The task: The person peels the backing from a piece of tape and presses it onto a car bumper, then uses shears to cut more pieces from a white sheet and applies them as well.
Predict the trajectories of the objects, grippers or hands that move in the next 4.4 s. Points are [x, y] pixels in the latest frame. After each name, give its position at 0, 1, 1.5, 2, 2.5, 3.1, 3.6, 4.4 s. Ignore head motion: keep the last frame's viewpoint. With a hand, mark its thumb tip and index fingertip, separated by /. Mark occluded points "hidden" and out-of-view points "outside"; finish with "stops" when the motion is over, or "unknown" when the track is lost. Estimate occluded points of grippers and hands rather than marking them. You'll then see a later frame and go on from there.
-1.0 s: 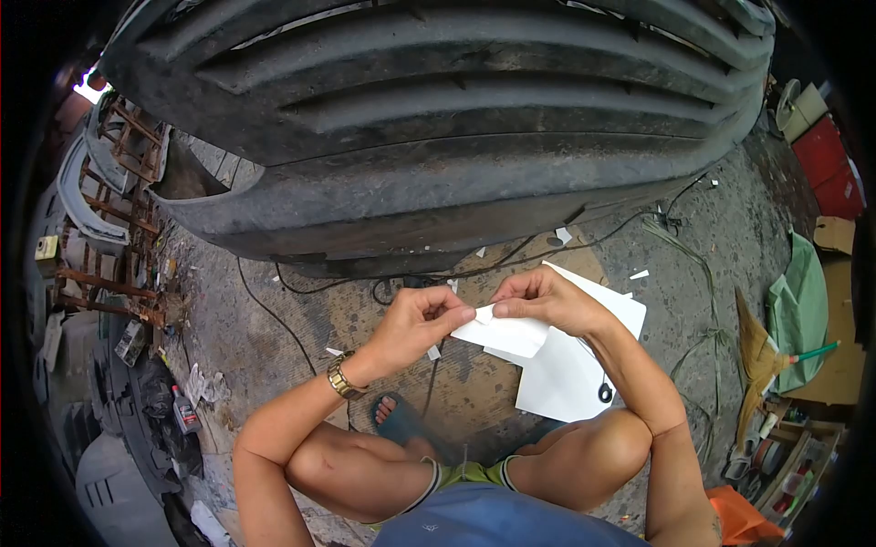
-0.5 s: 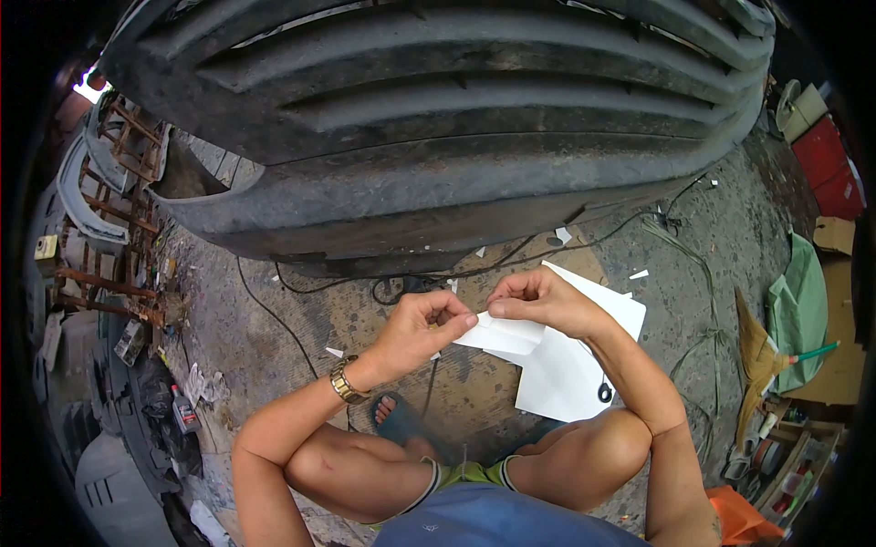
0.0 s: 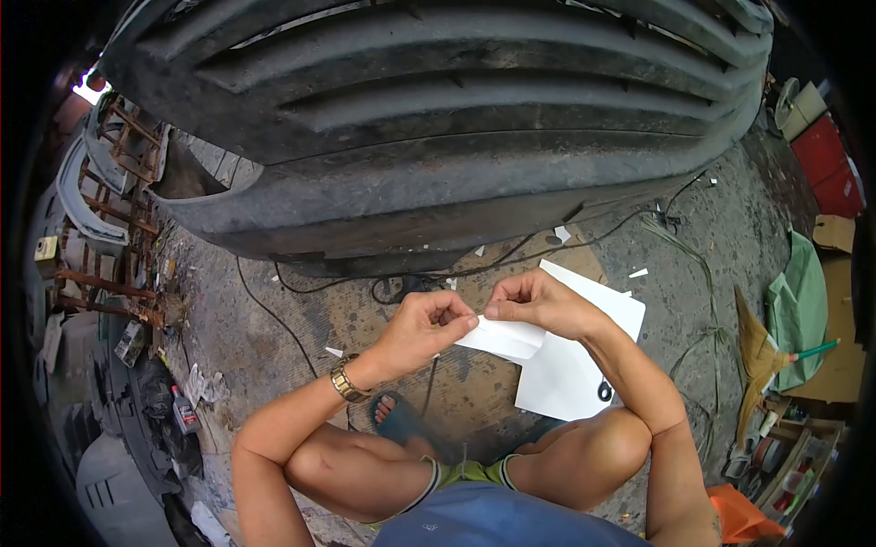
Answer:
small white tape piece: [501, 338] [500, 342] [485, 298] [475, 308] [477, 276] [476, 275] [476, 291] [486, 307]
left hand: [474, 318]/[471, 322] [469, 324]/[469, 325] [464, 304]/[464, 275] [449, 290]/[451, 293] [448, 306]/[458, 281] [448, 311]/[453, 293] [451, 317]/[455, 303] [445, 280]/[467, 283]
right hand: [489, 310]/[492, 320] [486, 319]/[493, 321] [488, 299]/[482, 264] [486, 317]/[480, 281] [493, 299]/[478, 279] [489, 308]/[477, 291] [482, 318]/[486, 302] [477, 292]/[498, 301]

